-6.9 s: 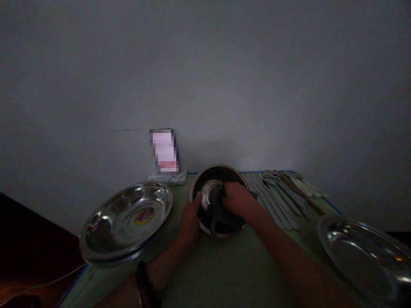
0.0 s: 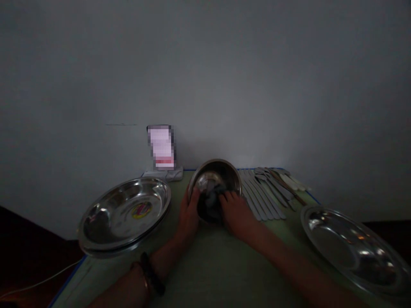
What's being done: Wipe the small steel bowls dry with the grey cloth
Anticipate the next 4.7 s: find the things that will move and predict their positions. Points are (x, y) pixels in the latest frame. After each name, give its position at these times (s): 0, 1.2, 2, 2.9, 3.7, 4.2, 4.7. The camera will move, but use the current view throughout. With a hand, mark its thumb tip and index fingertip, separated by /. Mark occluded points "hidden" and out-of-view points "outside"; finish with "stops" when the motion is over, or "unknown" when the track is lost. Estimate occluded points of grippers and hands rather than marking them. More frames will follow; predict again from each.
small steel bowl: (215, 191) (212, 190) (213, 192) (214, 193) (225, 207) (216, 196) (220, 201)
grey cloth: (213, 203) (204, 196) (205, 193) (243, 157) (219, 176) (228, 170) (226, 173)
left hand: (198, 186)/(201, 181) (195, 185)/(197, 179) (195, 184)/(199, 182) (196, 185)/(200, 181) (210, 195)/(210, 184) (196, 187)/(199, 185) (202, 190)/(205, 187)
right hand: (225, 201)/(220, 197) (209, 197)/(203, 187) (215, 193)/(208, 186) (241, 160)/(245, 150) (230, 176)/(229, 171) (241, 173)/(225, 166) (226, 179)/(227, 162)

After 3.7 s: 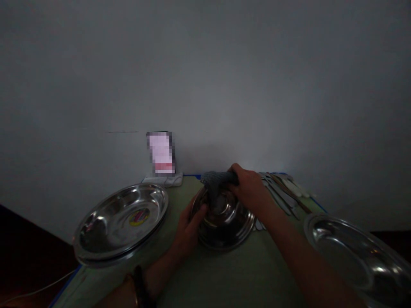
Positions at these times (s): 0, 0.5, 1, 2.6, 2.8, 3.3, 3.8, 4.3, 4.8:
small steel bowl: (223, 215) (214, 203) (219, 208) (212, 184) (209, 183) (214, 191) (210, 182) (222, 194) (203, 182)
grey cloth: (217, 182) (226, 176) (224, 179) (233, 182) (232, 179) (235, 164) (239, 160) (240, 164) (231, 175)
left hand: (206, 203)/(207, 190) (194, 193)/(197, 192) (200, 197)/(204, 193) (214, 204)/(207, 192) (215, 204)/(214, 199) (210, 204)/(206, 206) unknown
right hand: (229, 182)/(227, 177) (239, 179)/(223, 171) (225, 185)/(226, 167) (228, 177)/(228, 176) (227, 176)/(229, 174) (237, 171)/(233, 165) (234, 168)/(235, 165) (239, 171)/(237, 161) (225, 175)/(227, 174)

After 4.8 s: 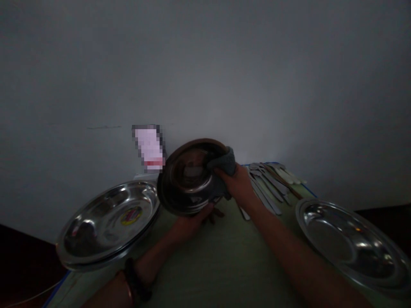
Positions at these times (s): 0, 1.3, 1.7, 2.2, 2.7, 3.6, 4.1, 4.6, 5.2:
small steel bowl: (194, 176) (212, 185) (192, 175) (205, 178) (201, 175) (209, 181) (203, 178) (209, 181) (203, 179)
grey cloth: (222, 168) (229, 155) (221, 171) (230, 157) (228, 166) (232, 156) (225, 175) (231, 157) (227, 158)
left hand: (211, 202)/(219, 214) (208, 199)/(209, 213) (208, 199)/(212, 217) (206, 194)/(209, 209) (210, 198)/(214, 208) (200, 194)/(200, 190) (206, 200)/(206, 195) (205, 203)/(207, 202) (198, 198)/(200, 193)
right hand: (216, 168)/(218, 167) (230, 164)/(228, 158) (216, 169)/(217, 169) (226, 161)/(227, 160) (220, 168)/(222, 167) (226, 162)/(228, 160) (217, 174)/(219, 174) (225, 166)/(228, 159) (222, 167)/(227, 163)

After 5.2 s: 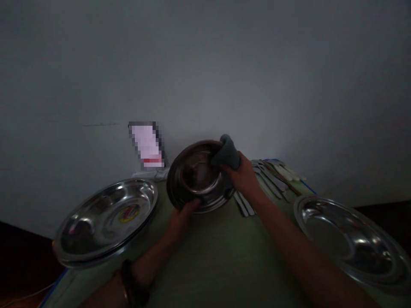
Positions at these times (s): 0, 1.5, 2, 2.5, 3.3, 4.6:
small steel bowl: (201, 176) (204, 180) (212, 188) (202, 177) stops
grey cloth: (225, 155) (226, 157) (227, 159) (225, 161) (225, 164) (221, 168)
left hand: (195, 196)/(198, 190) (204, 200)/(201, 192) (200, 198)/(203, 198) (202, 196)/(194, 181) (210, 207)/(207, 195) (196, 193)/(196, 181)
right hand: (220, 164)/(225, 161) (221, 163)/(229, 164) (231, 170)/(228, 162) (219, 167)/(223, 166) (219, 168)/(222, 165) (223, 172)/(218, 170)

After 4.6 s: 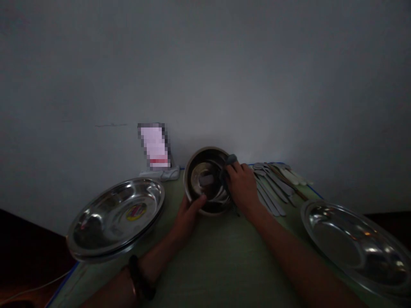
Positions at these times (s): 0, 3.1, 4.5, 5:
small steel bowl: (209, 181) (220, 194) (204, 169) (193, 139)
grey cloth: (227, 169) (213, 188) (229, 139) (223, 144)
left hand: (203, 194)/(202, 182) (189, 188)/(201, 186) unknown
right hand: (229, 174)/(224, 171) (210, 192)/(204, 183) (225, 138)/(223, 138) (222, 135)/(219, 143)

